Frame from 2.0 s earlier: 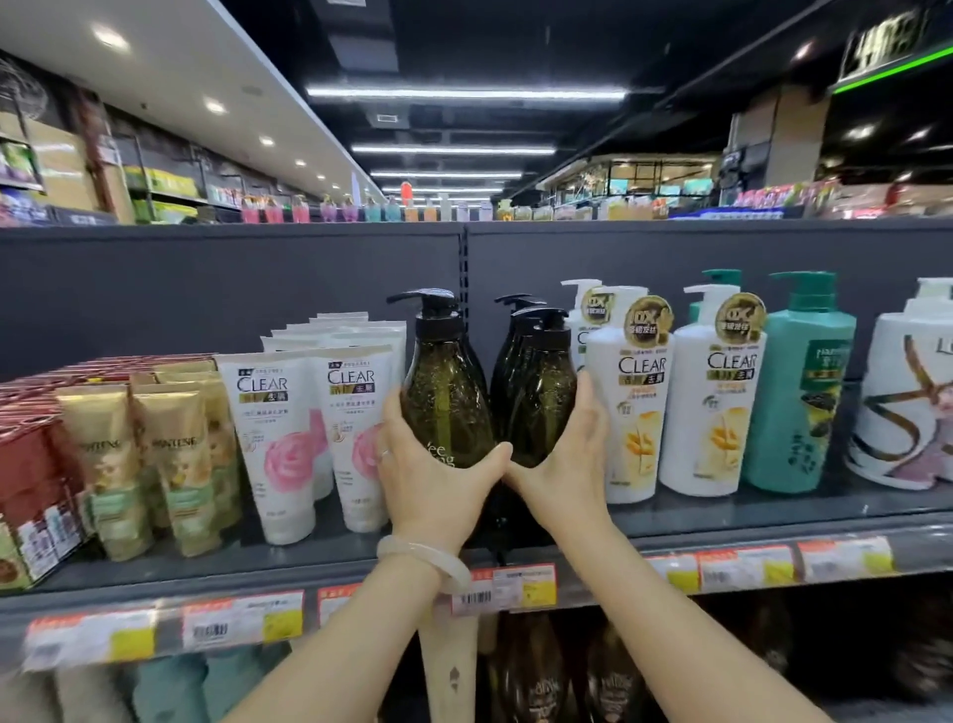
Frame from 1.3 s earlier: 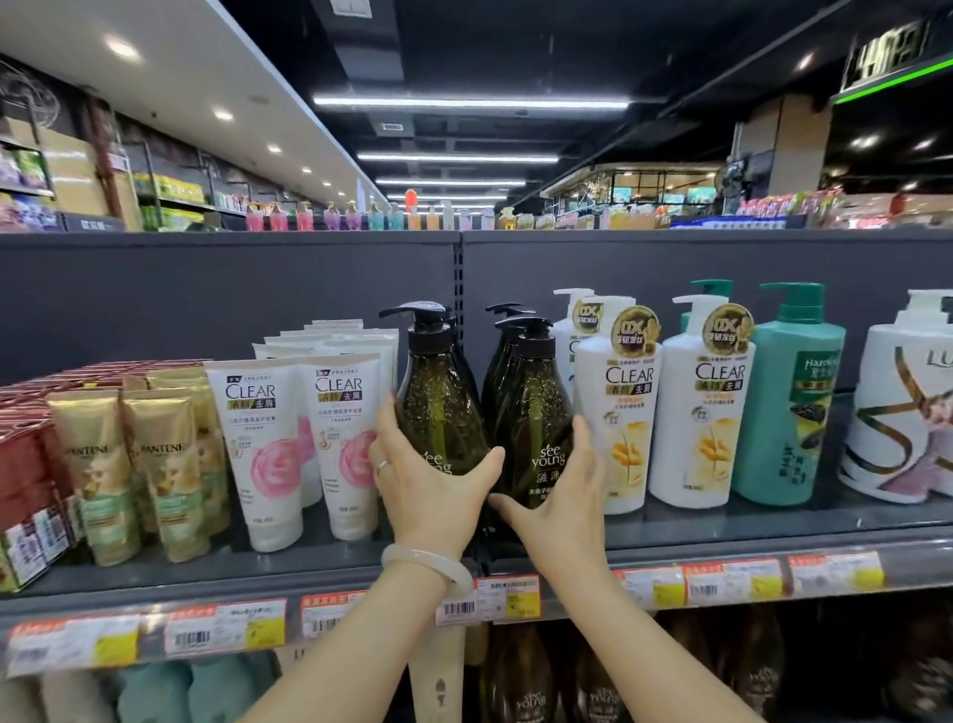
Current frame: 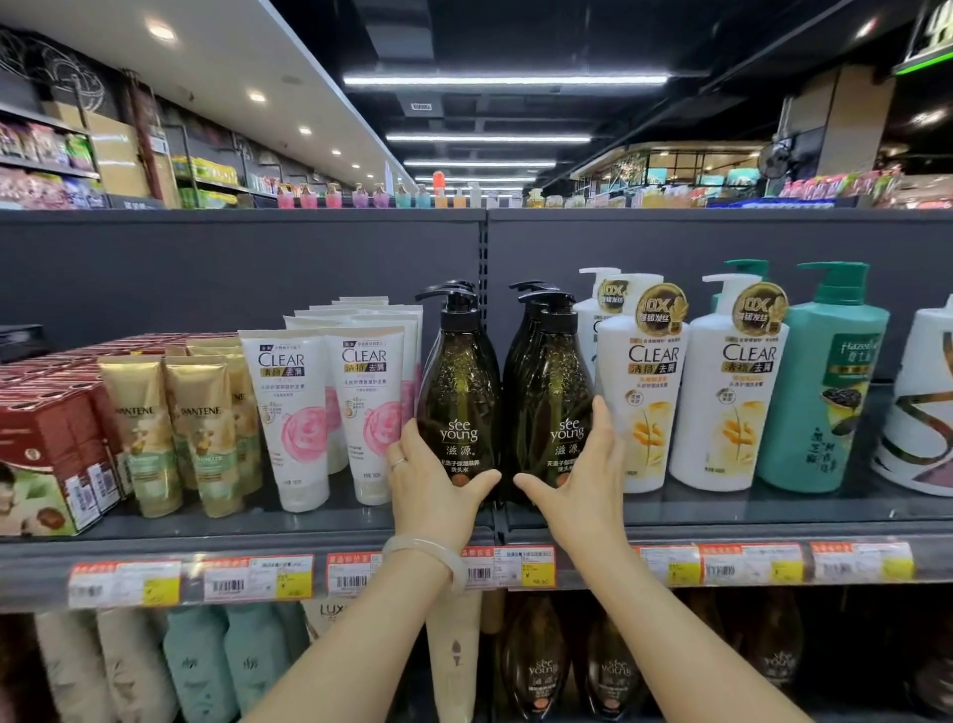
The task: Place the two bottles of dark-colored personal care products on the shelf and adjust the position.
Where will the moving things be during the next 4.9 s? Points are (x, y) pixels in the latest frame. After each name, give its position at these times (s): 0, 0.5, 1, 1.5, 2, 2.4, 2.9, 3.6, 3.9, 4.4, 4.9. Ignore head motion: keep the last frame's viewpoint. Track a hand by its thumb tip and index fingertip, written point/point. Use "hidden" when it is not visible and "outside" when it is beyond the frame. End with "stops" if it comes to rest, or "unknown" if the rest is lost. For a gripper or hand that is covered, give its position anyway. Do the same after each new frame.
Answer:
white and yellow Clear pump bottle: (640, 394) (640, 394) (640, 394) (641, 393) (633, 400) (637, 405) (623, 407) stops
teal Hazeline pump bottle: (823, 391) (823, 391) (823, 391) (823, 391) (823, 391) (823, 391) (823, 391) (842, 397) stops
white Lux pump bottle: (919, 398) (919, 398) (919, 398) (919, 398) (919, 398) (919, 398) (919, 398) (919, 398) (919, 398) (919, 398) (946, 402)
left hand: (498, 468)/(416, 412) (498, 471)/(408, 410) (683, 400)/(633, 312) (696, 345)/(592, 283) (691, 375)/(612, 312) (695, 378)/(616, 312) (774, 414)/(700, 330) (826, 504)/(764, 407) (881, 502)/(812, 409) outside/(922, 420) (903, 482)/(824, 429)
right hand: (516, 474)/(592, 392) (516, 473)/(597, 391) (713, 419)/(779, 376) (679, 431)/(779, 381) (681, 436)/(777, 382) (689, 442)/(789, 385) (790, 433)/(880, 390) (779, 451)/(880, 390) (928, 445)/outside (899, 437)/outside (913, 452)/outside

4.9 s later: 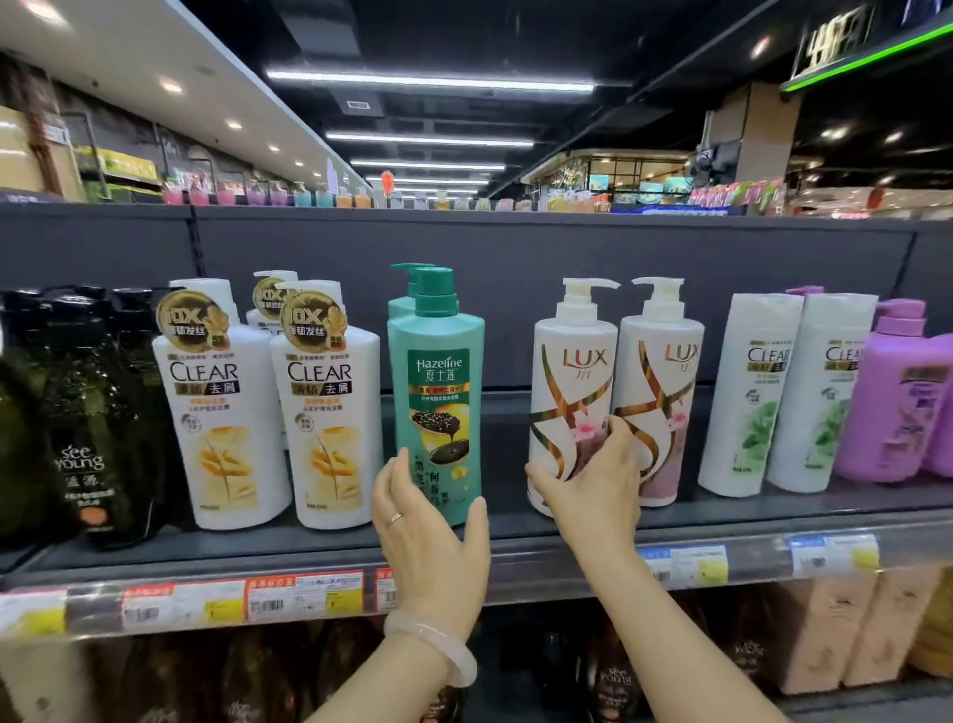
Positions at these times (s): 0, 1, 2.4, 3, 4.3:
left hand: (476, 498)/(403, 444) (603, 485)/(528, 425) (701, 511)/(647, 426) (626, 510)/(591, 436) (603, 516)/(543, 435)
right hand: (529, 464)/(609, 412) (611, 465)/(683, 410) (704, 454)/(763, 440) (758, 455)/(828, 439) (781, 463)/(871, 434)

